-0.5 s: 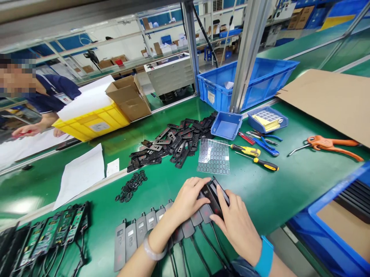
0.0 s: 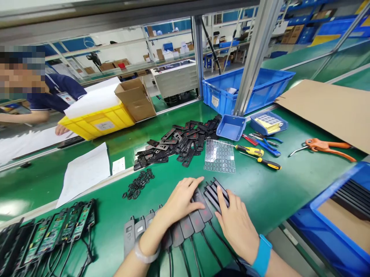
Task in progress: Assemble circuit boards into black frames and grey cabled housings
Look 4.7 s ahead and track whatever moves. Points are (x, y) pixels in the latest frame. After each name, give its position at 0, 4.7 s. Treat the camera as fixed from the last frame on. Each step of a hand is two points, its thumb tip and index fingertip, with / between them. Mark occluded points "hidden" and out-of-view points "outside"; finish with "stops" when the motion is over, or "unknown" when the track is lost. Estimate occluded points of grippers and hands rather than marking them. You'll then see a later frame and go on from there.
bunch of grey cabled housings: (179, 223) (162, 241)
left hand: (205, 206)/(206, 180) (152, 263)/(155, 230)
right hand: (218, 210)/(218, 189) (169, 250)/(165, 222)

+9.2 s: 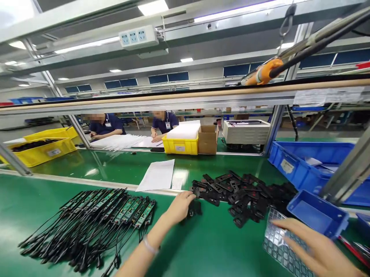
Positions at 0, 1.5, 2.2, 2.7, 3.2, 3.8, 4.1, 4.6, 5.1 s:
black plastic frame: hidden hidden outside outside outside (165, 270) (162, 267) (158, 261) (155, 256)
black plastic frame: hidden hidden (209, 263) (202, 276) outside (185, 256) (168, 270) (173, 266) (173, 266)
black plastic frame: hidden hidden (210, 226) (210, 226) (210, 226) (210, 226) (210, 226) (205, 229) (194, 267)
black plastic frame: hidden hidden hidden hidden (209, 249) (209, 249) (210, 255) outside outside
black plastic frame: hidden hidden (224, 248) (221, 248) (260, 259) stops
black plastic frame: hidden hidden hidden (229, 266) outside stops
left hand: (185, 205)/(196, 198) (205, 193)/(210, 184) outside outside (157, 261)/(167, 267) outside/(178, 251) outside/(179, 251) outside/(190, 254) outside/(199, 260)

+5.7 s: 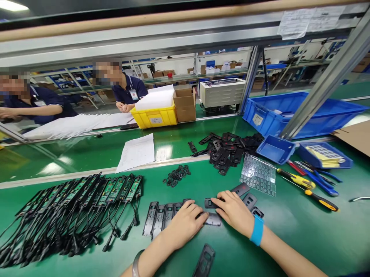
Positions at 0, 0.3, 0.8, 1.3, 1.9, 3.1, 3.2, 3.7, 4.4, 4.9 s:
black plastic frame: (150, 219) (150, 219) (150, 219) (150, 219) (150, 219) (156, 224) (157, 223) (157, 217) stops
black plastic frame: (159, 221) (159, 221) (159, 221) (159, 221) (159, 221) (169, 221) (172, 223) (168, 220) (164, 217) (164, 217)
black plastic frame: (209, 219) (207, 220) hidden hidden hidden (195, 215) (199, 216) (200, 216) (192, 215) (192, 215)
black plastic frame: (214, 203) (214, 212) hidden hidden hidden (204, 212) (208, 211) (209, 212) (202, 213) (202, 213)
black plastic frame: (239, 191) (239, 191) (224, 192) (224, 212) (218, 215) (214, 214) (218, 214) (219, 210) (211, 211) (211, 211)
black plastic frame: (247, 202) (247, 202) (246, 206) (245, 211) (228, 220) (225, 219) (230, 218) (227, 210) (225, 205) (225, 205)
black plastic frame: (256, 213) (256, 213) (256, 213) (256, 213) (248, 212) (234, 215) (239, 216) (236, 213) (232, 209) (232, 209)
black plastic frame: (204, 262) (204, 262) (204, 262) (204, 262) (204, 262) (240, 210) (245, 215) (241, 213) (237, 212) (237, 212)
black plastic frame: hidden hidden hidden hidden hidden hidden hidden hidden (223, 168) (256, 196)
left hand: (205, 222)/(208, 217) (205, 213)/(207, 211) (213, 227)/(214, 214) (211, 204)/(219, 212) (224, 214)/(229, 212) (174, 247)/(168, 204) (178, 246)/(171, 206) (188, 240)/(186, 197) (204, 196)/(206, 182) (222, 160)/(222, 159)
right hand: (217, 207)/(211, 199) (223, 206)/(215, 198) (224, 194)/(224, 190) (250, 204)/(241, 207) (250, 219)/(240, 212) (250, 220)/(236, 211) (238, 231)/(228, 206) (223, 228)/(216, 196) (224, 169)/(222, 171) (258, 197)/(251, 193)

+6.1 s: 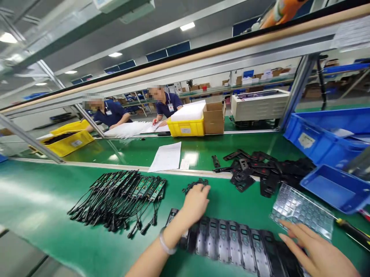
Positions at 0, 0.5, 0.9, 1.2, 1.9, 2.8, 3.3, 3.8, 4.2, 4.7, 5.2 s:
small black button insert: hidden (184, 189) (173, 198) (172, 217) hidden hidden hidden hidden hidden hidden hidden
small black button insert: hidden hidden hidden (191, 187) (190, 181) (187, 218) hidden hidden hidden hidden hidden
small black button insert: hidden hidden hidden hidden hidden hidden hidden (197, 207) (194, 220) (194, 226) (193, 224)
left hand: (205, 202)/(208, 189) (182, 192)/(185, 190) (171, 200)/(173, 201) (169, 221)/(172, 222) (177, 198)/(183, 196) (177, 224)/(181, 225) (178, 224)/(181, 225) (178, 226)/(177, 227) (185, 228)/(187, 224) (185, 230)/(187, 229) (184, 232)/(184, 233)
right hand: (282, 239)/(278, 222) (199, 185)/(197, 185) (190, 187)/(191, 187) (192, 188)/(192, 186) (193, 182)/(189, 183) (192, 216)/(188, 219) (199, 211)/(196, 212) (199, 209)/(197, 207) (198, 222)/(195, 225) (193, 230)/(194, 233) (194, 226)/(195, 229)

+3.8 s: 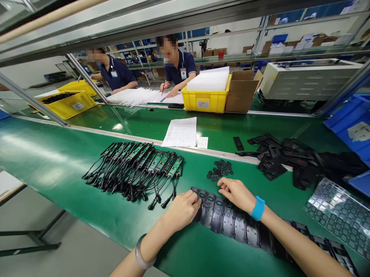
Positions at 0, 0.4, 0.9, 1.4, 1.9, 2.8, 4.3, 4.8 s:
small black button insert: (219, 189) (218, 201) (218, 207) (216, 205) hidden hidden hidden hidden
small black button insert: hidden hidden hidden hidden (208, 176) (227, 211) hidden hidden
small black button insert: hidden hidden hidden hidden (222, 181) (237, 213) hidden hidden
left hand: (199, 204)/(197, 204) (208, 207)/(208, 204) (208, 209)/(208, 208) (207, 211)/(205, 211) (206, 178)/(207, 175) (226, 213)/(228, 214) (215, 191)/(216, 191) (208, 173)/(208, 169)
right hand: (221, 190)/(219, 189) (222, 203)/(219, 206) (219, 211)/(218, 213) (218, 207)/(219, 209) (223, 184)/(223, 184) (240, 215)/(239, 222) (253, 218)/(252, 224) (231, 175)/(230, 171)

